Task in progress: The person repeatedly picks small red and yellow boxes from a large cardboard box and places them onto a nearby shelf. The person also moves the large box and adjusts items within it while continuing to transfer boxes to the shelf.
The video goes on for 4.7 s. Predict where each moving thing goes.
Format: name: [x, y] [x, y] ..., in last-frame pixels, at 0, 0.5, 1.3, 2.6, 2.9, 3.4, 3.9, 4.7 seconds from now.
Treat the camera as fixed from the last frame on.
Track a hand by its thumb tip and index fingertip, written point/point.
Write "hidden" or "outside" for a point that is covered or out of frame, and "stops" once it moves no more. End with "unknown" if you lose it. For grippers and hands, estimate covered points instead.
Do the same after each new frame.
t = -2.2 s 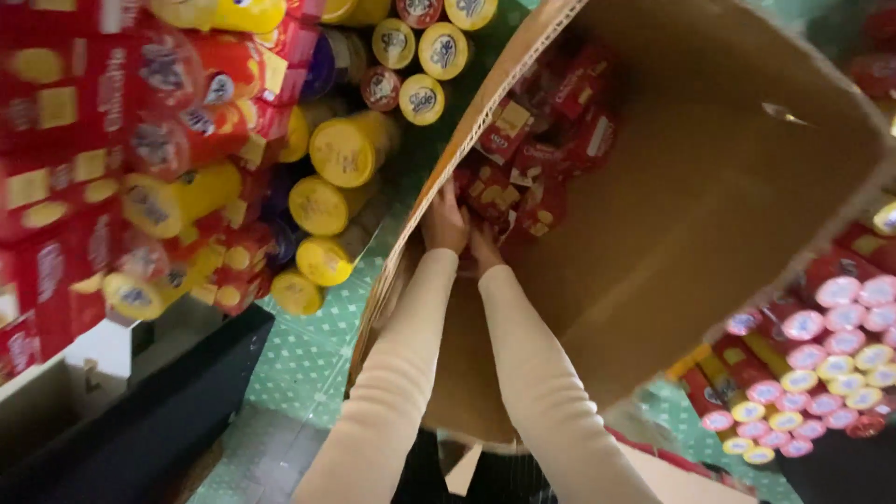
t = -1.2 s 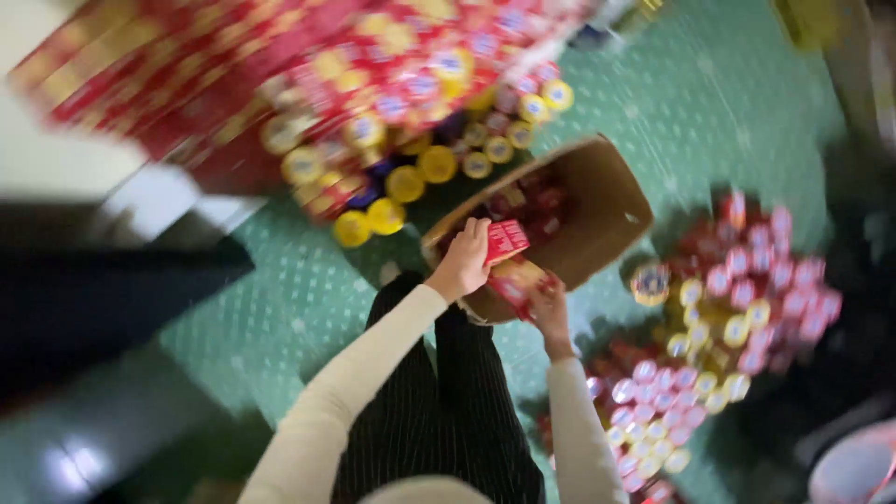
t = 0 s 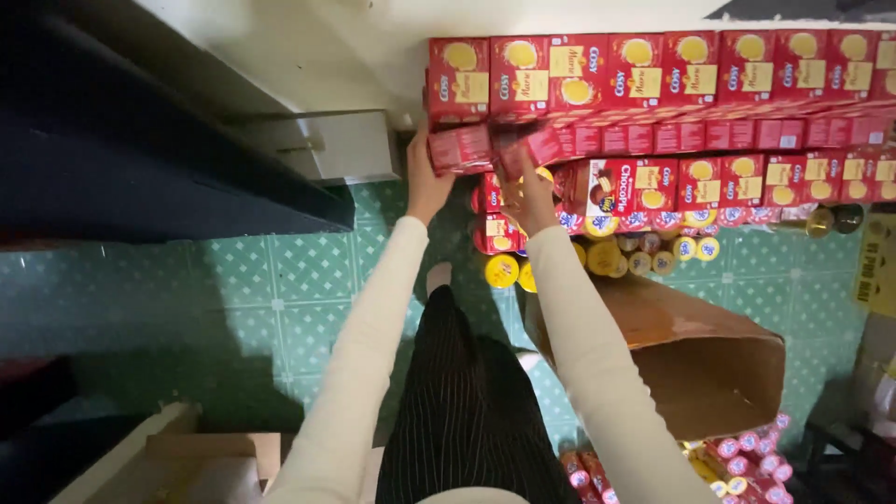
red Cosy biscuit box: [461, 148] [461, 138] hidden hidden hidden hidden [399, 100] [399, 100]
red Cosy biscuit box: [529, 147] [527, 136] hidden hidden hidden hidden [460, 97] [460, 97]
red Cosy biscuit box: hidden hidden hidden hidden [584, 314] [665, 351] [568, 138] [526, 89]
red Cosy biscuit box: hidden hidden hidden hidden hidden [681, 381] [664, 175] [588, 91]
left hand: [456, 168]/[427, 130] [457, 131]/[414, 142] [567, 312]/[579, 300] [580, 326]/[576, 321] [583, 322]/[579, 305] [670, 375]/[649, 350] [557, 169]/[543, 140] [525, 107]/[543, 86]
right hand: [521, 148]/[526, 165] [523, 132]/[535, 148] [657, 348]/[635, 336] [608, 330]/[605, 329] [601, 320]/[601, 321] [699, 404]/[700, 393] [647, 203]/[678, 182] [594, 112]/[602, 99]

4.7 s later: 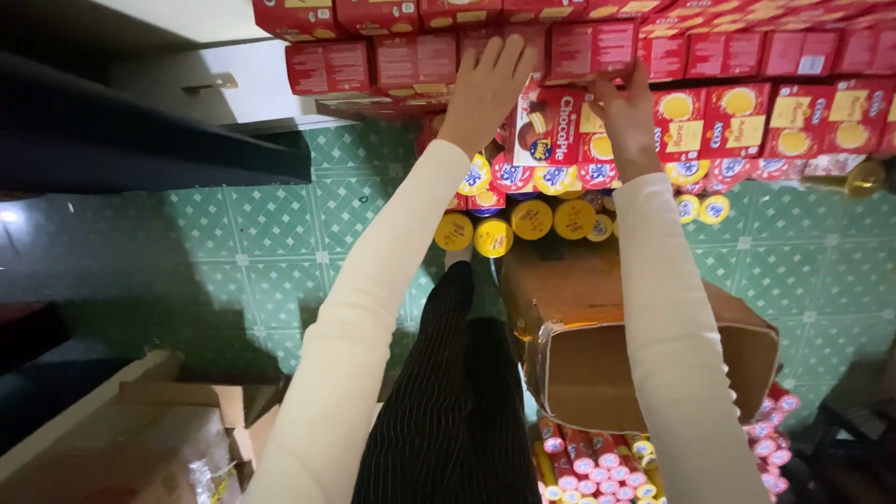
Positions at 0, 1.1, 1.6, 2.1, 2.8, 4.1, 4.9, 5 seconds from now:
red Cosy biscuit box: hidden hidden hidden hidden outside [741, 40] hidden hidden
red ChocoPie box: hidden hidden hidden [669, 323] outside [836, 50] hidden hidden
left hand: [502, 77]/[524, 46] [628, 415]/[632, 396] [603, 311]/[590, 305] [631, 350]/[616, 318] [803, 491]/[791, 425] [676, 63]/[712, 34] [689, 213]/[710, 186] [733, 308]/[748, 295]
right hand: [599, 82]/[613, 61] [711, 365]/[701, 360] [634, 315]/[651, 320] [650, 319]/[668, 322] [855, 489]/outside [797, 93]/[869, 22] [801, 267]/[799, 250] [785, 334]/[783, 320]

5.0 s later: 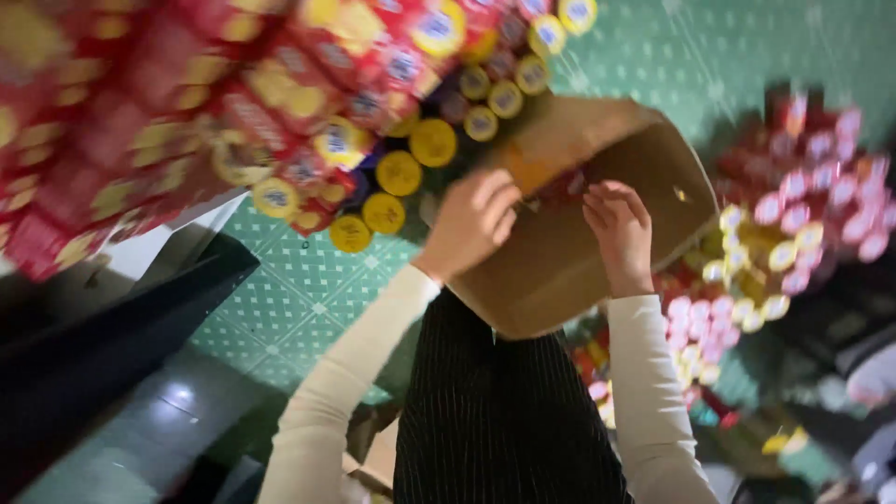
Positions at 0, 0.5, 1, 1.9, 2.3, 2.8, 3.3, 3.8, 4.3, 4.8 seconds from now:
small red snack box: hidden hidden hidden [537, 256] [576, 326] [587, 263] [456, 87] outside stops
red ChocoPie box: hidden hidden hidden [594, 230] [647, 297] [682, 258] [550, 1] outside outside hidden
left hand: [508, 208]/[513, 188] [533, 248]/[528, 231] [508, 192]/[506, 185] [534, 252]/[518, 247] [554, 324]/[569, 329] [607, 293]/[590, 248] [459, 93]/[443, 78] outside [462, 58]/[429, 41] [513, 292]/[503, 288]
right hand: [606, 197]/[600, 183] [556, 218]/[562, 217] [552, 206]/[574, 202] [602, 239]/[630, 201] [657, 298]/[669, 256] [697, 233]/[707, 184] [565, 10]/outside outside outside [502, 288]/[495, 284]

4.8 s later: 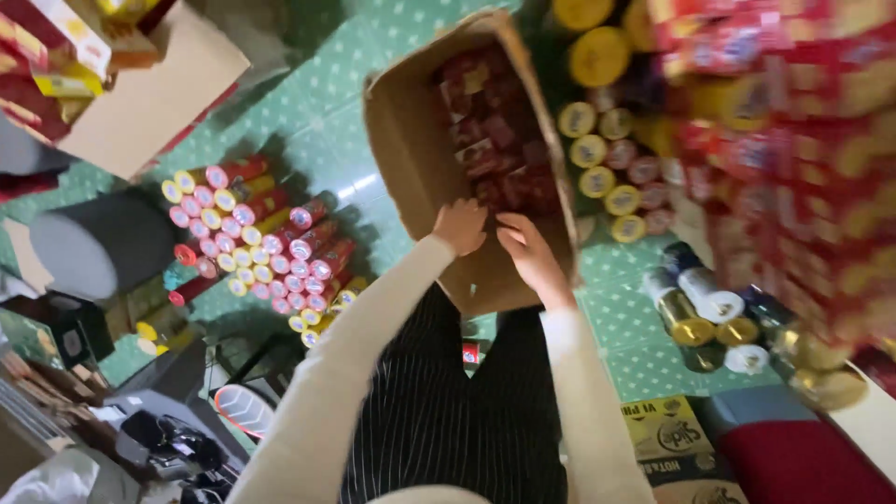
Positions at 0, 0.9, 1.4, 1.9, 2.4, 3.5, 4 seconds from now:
large open cardboard box: [469, 161] [469, 161] [469, 161] [469, 161] [469, 161] [469, 161] [482, 186]
red ChocoPie box: hidden hidden [510, 240] [720, 346] outside outside outside
red ChocoPie box: hidden hidden [494, 207] [515, 275] [664, 317] [884, 388] [831, 179]
left hand: [480, 233]/[479, 217] [477, 196]/[472, 187] [485, 206]/[482, 194] [531, 302]/[490, 250] [674, 348]/[626, 296] [867, 411]/outside [633, 326]/[613, 285]
right hand: [507, 232]/[506, 220] [537, 236]/[538, 222] [497, 230]/[526, 218] [708, 387]/[712, 377] outside [811, 394]/[860, 369] [856, 190]/[816, 191]

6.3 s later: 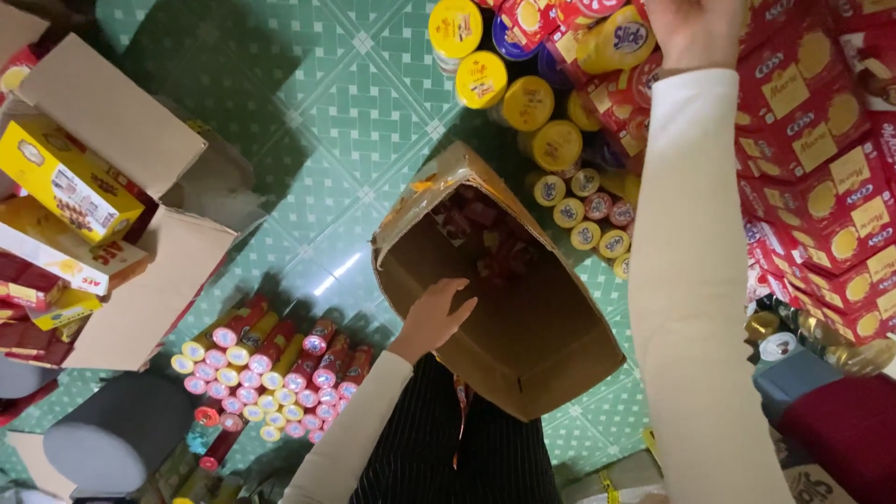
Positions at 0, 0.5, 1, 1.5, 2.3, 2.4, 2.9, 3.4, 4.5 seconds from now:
large open cardboard box: [493, 287] [487, 286] [495, 266] [475, 293] stops
red ChocoPie box: hidden hidden hidden hidden hidden hidden hidden [458, 249] [791, 70]
red Cosy biscuit box: hidden hidden hidden hidden hidden hidden hidden [497, 258] [867, 99]
left hand: [475, 298]/[465, 282] [471, 297]/[462, 280] [483, 286]/[472, 271] [462, 248]/[453, 241] [446, 229]/[434, 224] [445, 227]/[434, 224] [443, 224]/[438, 225] [455, 249]/[461, 259] [789, 53]/[679, 33]

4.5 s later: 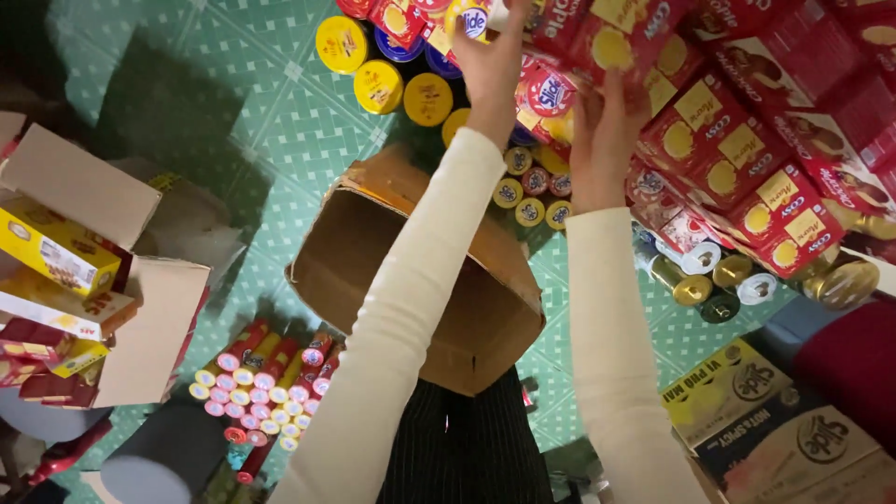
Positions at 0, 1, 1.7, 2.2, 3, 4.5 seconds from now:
red ChocoPie box: hidden hidden [432, 241] [457, 243] [525, 257] hidden
red ChocoPie box: hidden hidden hidden [497, 279] [641, 303] hidden
left hand: [523, 11]/[466, 13] [392, 279]/[394, 279] [432, 249]/[428, 242] [457, 249]/[446, 225] [510, 264]/[504, 238] [431, 276]/[429, 278]
right hand: [612, 80]/[634, 76] [457, 320]/[451, 316] [483, 267]/[481, 249] [502, 271]/[501, 258] [655, 318]/[657, 311] [490, 294]/[493, 288]

